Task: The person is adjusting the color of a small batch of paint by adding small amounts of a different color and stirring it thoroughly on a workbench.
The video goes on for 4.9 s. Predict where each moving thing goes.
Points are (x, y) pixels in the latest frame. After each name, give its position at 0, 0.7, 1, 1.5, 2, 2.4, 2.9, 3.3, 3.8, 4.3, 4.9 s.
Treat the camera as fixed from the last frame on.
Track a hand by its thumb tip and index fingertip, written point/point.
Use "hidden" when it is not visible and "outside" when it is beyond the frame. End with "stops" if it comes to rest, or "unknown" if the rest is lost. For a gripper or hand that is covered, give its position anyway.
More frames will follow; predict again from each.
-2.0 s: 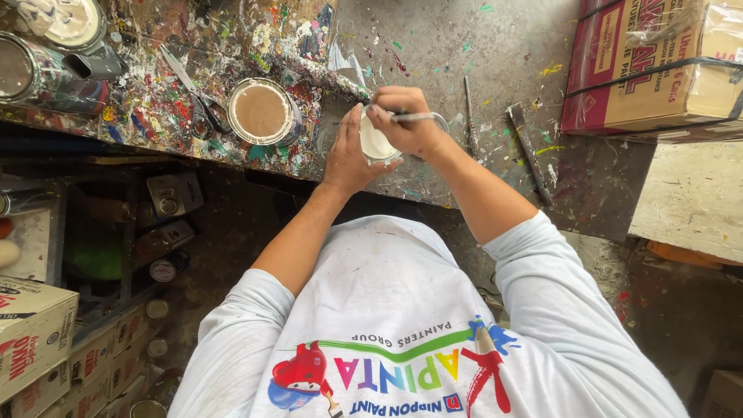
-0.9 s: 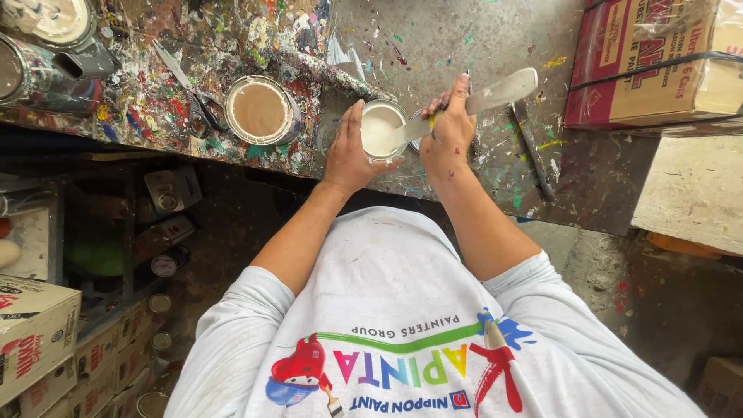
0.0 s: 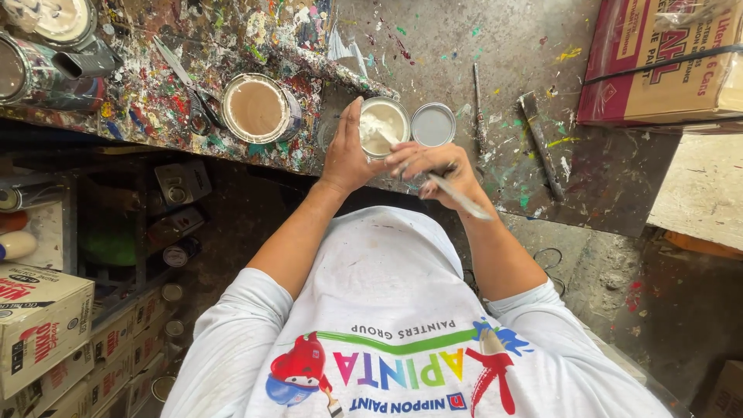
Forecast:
long metal paint spatula: (427, 173) (443, 153) (443, 171) (458, 152) (425, 123) (416, 104) (412, 113) (426, 104) (416, 81) (407, 106) (399, 89)
right hand: (420, 197)/(405, 183) (457, 131)/(441, 165) (446, 171)/(444, 196) (464, 147)/(456, 171) (409, 95)/(418, 132) (394, 76)/(392, 119) (401, 84)/(403, 121) (414, 75)/(414, 106) (399, 50)/(415, 92) (380, 90)/(388, 123) (378, 64)/(384, 109)

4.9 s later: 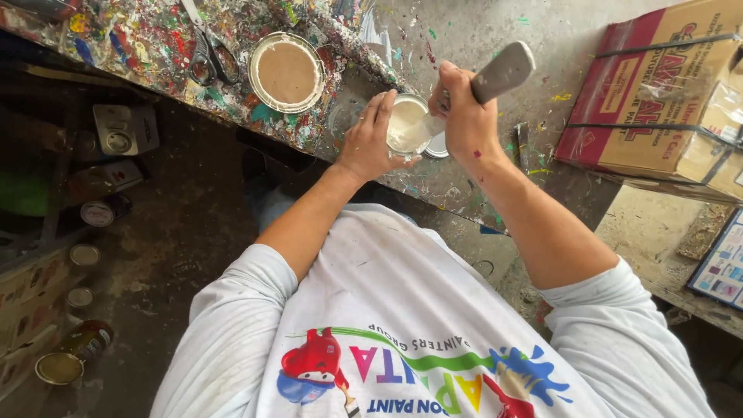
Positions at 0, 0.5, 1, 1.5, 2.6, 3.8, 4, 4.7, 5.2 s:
long metal paint spatula: (460, 96) (458, 101) (493, 91) (470, 109) (484, 83) (473, 86) (476, 103) (489, 56) (452, 95)
right hand: (447, 67)/(438, 112) (434, 77)/(434, 113) (484, 60)/(465, 102) (462, 81)/(449, 123) (485, 47)/(478, 88) (472, 56)/(466, 92) (473, 71)/(469, 108) (509, 24)/(514, 39) (431, 72)/(419, 104)

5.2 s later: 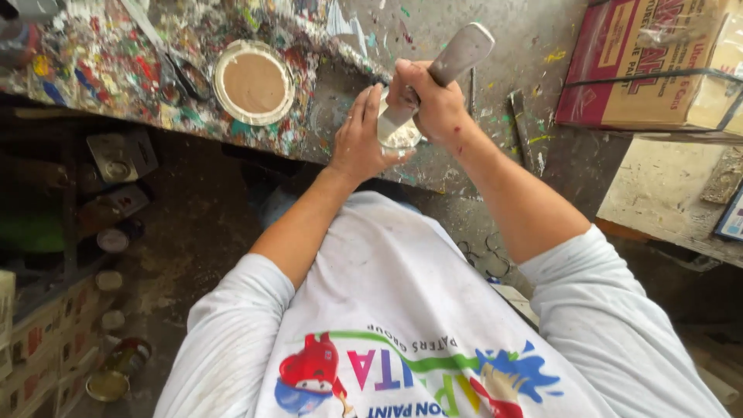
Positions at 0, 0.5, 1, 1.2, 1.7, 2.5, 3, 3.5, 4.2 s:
long metal paint spatula: (425, 85) (454, 61) (451, 38) (429, 23) (450, 72) (436, 36) (468, 52) (429, 55) (484, 66)
right hand: (399, 64)/(393, 99) (454, 9)/(468, 47) outside/(452, 24) outside/(425, 7) (435, 30)/(435, 63) outside/(429, 15) (437, 15)/(454, 56) (390, 57)/(421, 69) (452, 59)/(476, 90)

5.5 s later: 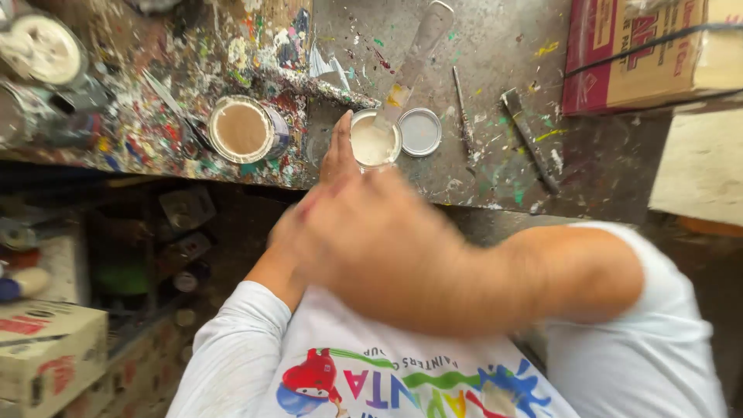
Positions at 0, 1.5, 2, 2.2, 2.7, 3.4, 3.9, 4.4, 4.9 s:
long metal paint spatula: (405, 79) (392, 101) (429, 97) (436, 112) (432, 119) (417, 99) (378, 72) (436, 81) (438, 126)
left hand: (378, 164)/(349, 112) (395, 164)/(348, 109) (396, 163)/(349, 108) (394, 162)/(349, 108) (396, 165)/(349, 108) (398, 165)/(351, 109) (399, 164)/(351, 109) (397, 164)/(349, 109) (394, 167)/(349, 111)
right hand: (325, 241)/(299, 213) (379, 110)/(371, 117) (433, 64)/(422, 94) (442, 94)/(420, 110) (445, 108)/(415, 129) (388, 81)/(385, 110) (335, 70)/(352, 100) (427, 56)/(423, 74) (469, 143)/(416, 137)

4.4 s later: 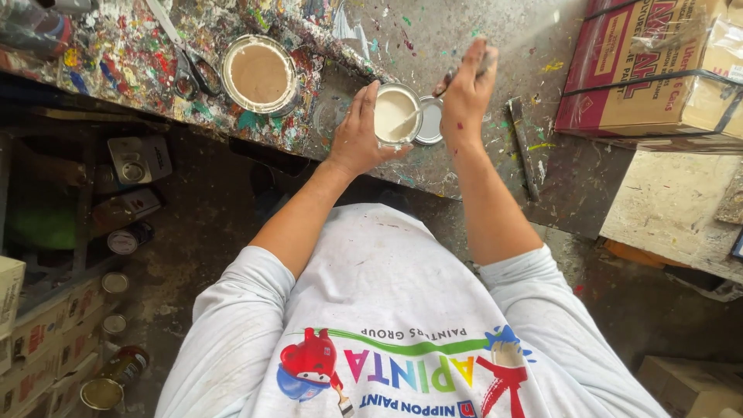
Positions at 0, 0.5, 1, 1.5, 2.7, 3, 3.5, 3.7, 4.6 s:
long metal paint spatula: (462, 73) (471, 117) (441, 79) (472, 101) (430, 111) (420, 100) (456, 105) (451, 101) (476, 111)
right hand: (479, 43)/(465, 60) (517, 132)/(454, 121) (445, 62)/(425, 79) (501, 78)/(453, 104) (429, 108)/(407, 125) (415, 86)/(397, 109) (467, 83)/(441, 104) (461, 83)/(434, 103) (503, 83)/(475, 109)

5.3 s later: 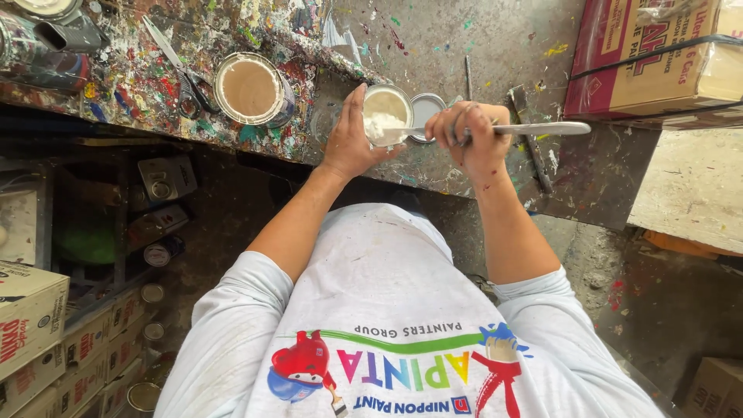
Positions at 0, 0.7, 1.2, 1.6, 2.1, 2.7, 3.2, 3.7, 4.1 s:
long metal paint spatula: (474, 129) (432, 90) (438, 62) (410, 88) (421, 63) (408, 79) (405, 50) (417, 83) (411, 49)
right hand: (473, 103)/(464, 145) (436, 58)/(419, 84) (430, 24)/(425, 65) (392, 69)/(397, 98) (408, 22)/(412, 58) (390, 57)/(395, 89) (383, 5)/(397, 48) (398, 55)/(403, 91) (392, 17)/(399, 55)

